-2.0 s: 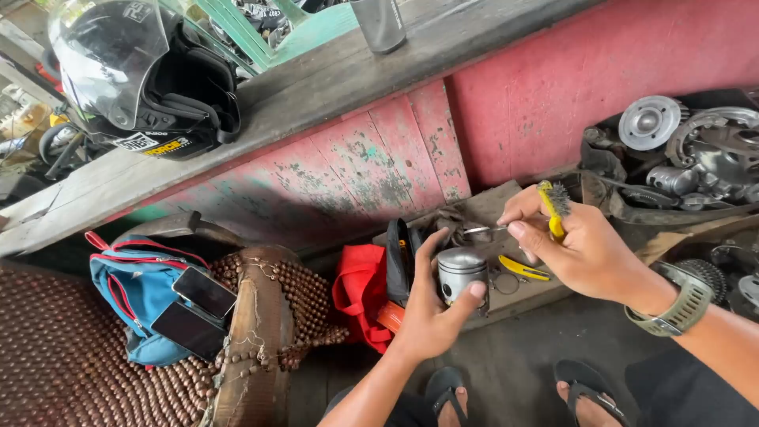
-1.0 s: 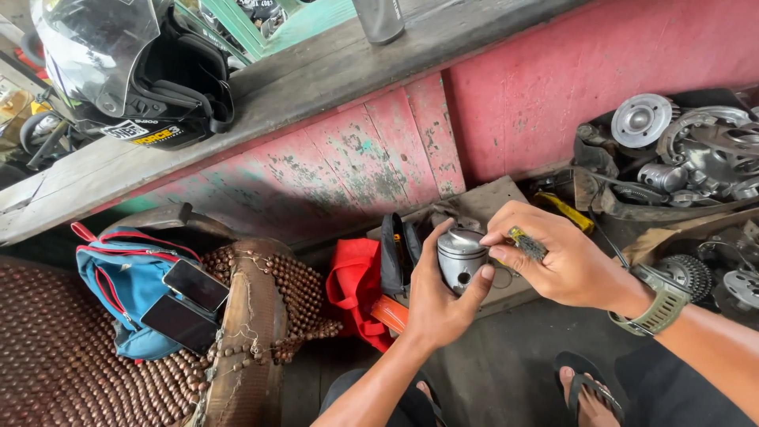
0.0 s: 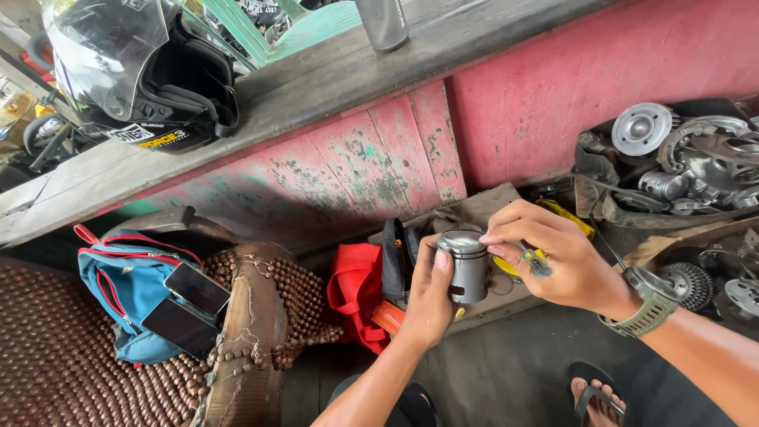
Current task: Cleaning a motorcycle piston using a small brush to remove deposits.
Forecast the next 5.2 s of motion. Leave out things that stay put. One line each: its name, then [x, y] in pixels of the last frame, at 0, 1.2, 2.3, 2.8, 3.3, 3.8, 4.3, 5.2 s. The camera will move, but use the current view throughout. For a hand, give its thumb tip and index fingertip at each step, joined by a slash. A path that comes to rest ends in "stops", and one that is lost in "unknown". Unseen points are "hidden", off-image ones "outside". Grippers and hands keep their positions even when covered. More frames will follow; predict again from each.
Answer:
silver motorcycle piston: [464, 264] [463, 251] stops
small yellow wire brush: [534, 259] [535, 229] [528, 223] [531, 219] [526, 222] [528, 223] [529, 224] [538, 244]
left hand: [443, 254]/[464, 238] [464, 248]/[452, 216] [464, 246]/[454, 214] [446, 243]/[454, 213] [455, 244]/[457, 213] [461, 248]/[456, 216] [457, 248]/[454, 220] [450, 254]/[452, 221]
right hand: [492, 242]/[485, 242] [485, 247]/[491, 234] [483, 244]/[480, 221] [486, 243]/[485, 223] [485, 241]/[478, 218] [481, 249]/[481, 221] [479, 248]/[484, 221] [476, 255]/[485, 226]

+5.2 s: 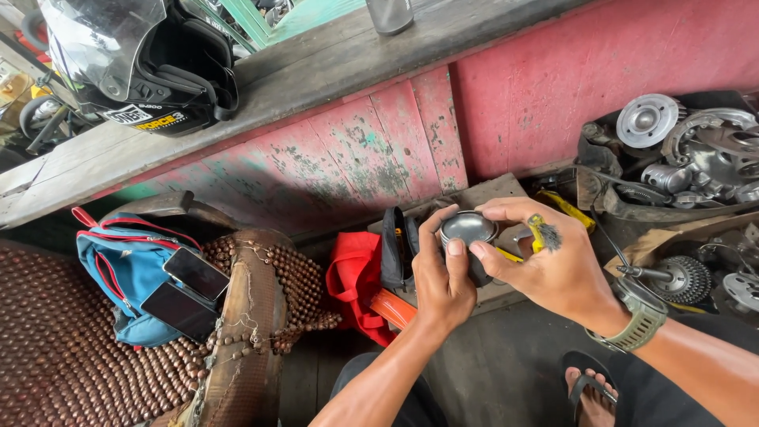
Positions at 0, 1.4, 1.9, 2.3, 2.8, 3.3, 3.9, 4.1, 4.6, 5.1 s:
small yellow wire brush: [541, 234] [534, 236] [528, 230] [527, 227] [523, 222] [518, 218] [513, 214] [515, 211] [514, 214] [520, 209]
right hand: [477, 243]/[487, 215] [473, 246]/[486, 216] [472, 242]/[485, 217] [474, 239]/[484, 214] [478, 235]/[484, 213] [480, 235]/[486, 214] [474, 232]/[485, 211] stops

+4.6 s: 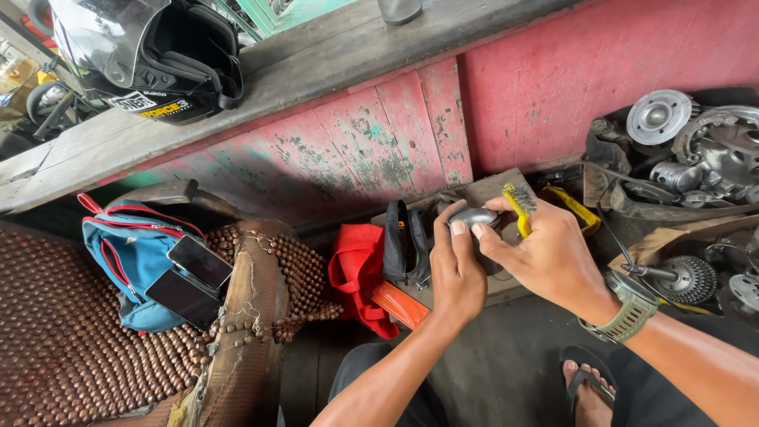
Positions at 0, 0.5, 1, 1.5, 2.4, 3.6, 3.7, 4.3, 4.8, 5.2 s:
silver motorcycle piston: [473, 224] [469, 226] [471, 229] [469, 227] [470, 229] [470, 234] [467, 234] [474, 242] stops
small yellow wire brush: [519, 209] [526, 204] [535, 201] [533, 202] [543, 215] [547, 238] [542, 239] [548, 252] [547, 262] [544, 283]
left hand: [453, 227]/[462, 203] [456, 224]/[458, 198] [460, 222]/[462, 191] [461, 228]/[458, 194] [471, 247]/[447, 198] [465, 250]/[449, 203] [457, 247]/[448, 201] [443, 233]/[461, 200] [442, 228]/[461, 195] [462, 237]/[460, 202]
right hand: [477, 226]/[490, 205] [474, 227]/[485, 196] [487, 233]/[487, 202] [484, 231]/[485, 202] [486, 245]/[488, 206] [486, 261]/[488, 216] [487, 257]/[485, 218] [501, 237]/[485, 225] [524, 241]/[492, 233] [512, 242]/[491, 234]

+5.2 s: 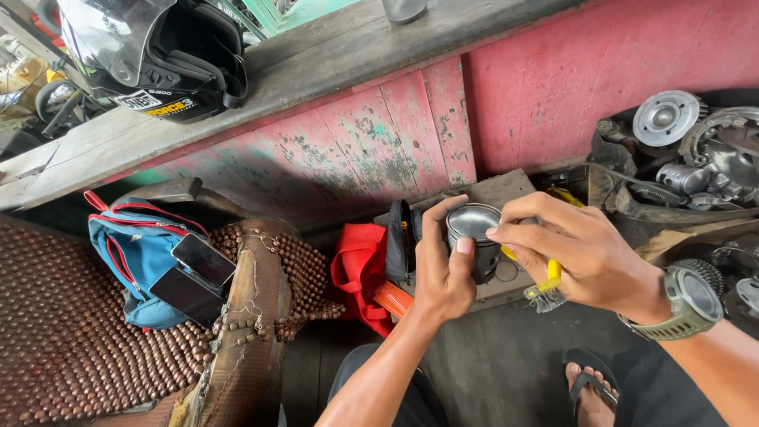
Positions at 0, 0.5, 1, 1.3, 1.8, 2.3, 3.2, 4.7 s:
silver motorcycle piston: [476, 238] [469, 232] [469, 233] [474, 233] [469, 235] [466, 234] [471, 239] [422, 240]
small yellow wire brush: [547, 285] [548, 241] [545, 237] [546, 249] [544, 246] [552, 219] [549, 215] [496, 270]
thin metal piston ring: [474, 223] [469, 225] [471, 227] [476, 229] [471, 229] [465, 221] [469, 223] [416, 220]
left hand: [465, 237]/[463, 202] [468, 252]/[445, 204] [474, 259]/[444, 206] [483, 262]/[446, 210] [477, 257]/[441, 208] [448, 241]/[443, 201] [446, 239]/[450, 195] [404, 228]/[410, 203]
right hand: [514, 243]/[494, 234] [489, 252]/[490, 220] [490, 255]/[483, 197] [493, 257]/[488, 199] [493, 255]/[485, 203] [497, 238]/[483, 203] [504, 234]/[484, 205] [501, 276]/[508, 270]

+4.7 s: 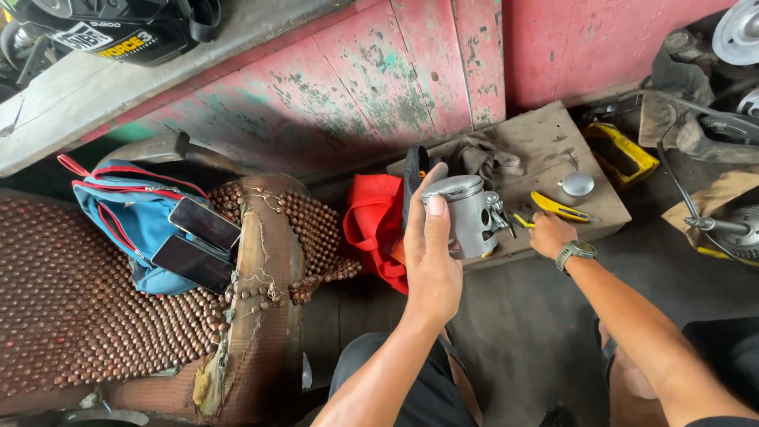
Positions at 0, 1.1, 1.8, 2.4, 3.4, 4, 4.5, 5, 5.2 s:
silver motorcycle piston: [460, 217] [497, 221] [544, 228] [530, 213] [547, 214] [550, 208] [540, 205] stops
small yellow wire brush: [524, 222] [705, 138] outside [694, 227] [629, 203] [614, 222] [616, 230] [615, 245] [617, 247]
thin metal piston ring: [452, 190] [489, 191] hidden hidden hidden hidden hidden hidden hidden
thin metal piston ring: hidden [566, 147] [593, 187] [557, 185] [573, 165] [573, 168] [573, 172] stops
left hand: [438, 204]/[441, 166] [476, 206]/[483, 163] [583, 247]/[543, 168] [561, 220]/[520, 159] [551, 231]/[512, 152] [546, 228]/[507, 156] [531, 228]/[501, 164] [524, 230]/[512, 165] [522, 234]/[508, 167]
right hand: [530, 228]/[538, 221] [605, 157]/[584, 149] [638, 199]/[628, 188] [602, 203]/[583, 187] [562, 230]/[561, 166] [560, 221]/[559, 177] [561, 226]/[557, 176] [557, 230]/[565, 173] [558, 234]/[567, 173]

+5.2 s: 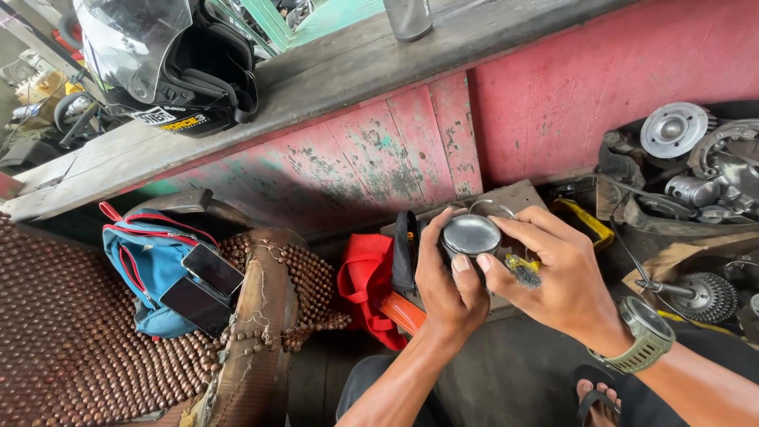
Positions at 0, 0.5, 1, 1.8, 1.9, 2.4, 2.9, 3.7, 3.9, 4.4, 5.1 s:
small yellow wire brush: [522, 268] [528, 267] [538, 250] [548, 224] [554, 222] [556, 215] [536, 214] [555, 211] [561, 214] [576, 225] [562, 251]
thin metal piston ring: [491, 217] [489, 218] [489, 219] [499, 214] [499, 213] [503, 212] [508, 215] [514, 206] [518, 200] [508, 197] [486, 220]
left hand: [457, 256]/[450, 213] [456, 257]/[449, 210] [471, 256]/[444, 201] [501, 261]/[453, 207] [500, 261]/[458, 211] [504, 263]/[453, 212] [508, 256]/[458, 211] [507, 259]/[464, 217] [503, 259]/[465, 210] [499, 255]/[463, 212] [498, 253]/[467, 214]
right hand: [483, 258]/[489, 218] [484, 261]/[486, 227] [491, 251]/[487, 229] [503, 248]/[488, 224] [507, 248]/[492, 223] [509, 248]/[493, 219] [495, 247]/[494, 214] [527, 219]/[506, 215] [537, 214]/[507, 211] [541, 208]/[531, 190] [522, 233]/[503, 224]

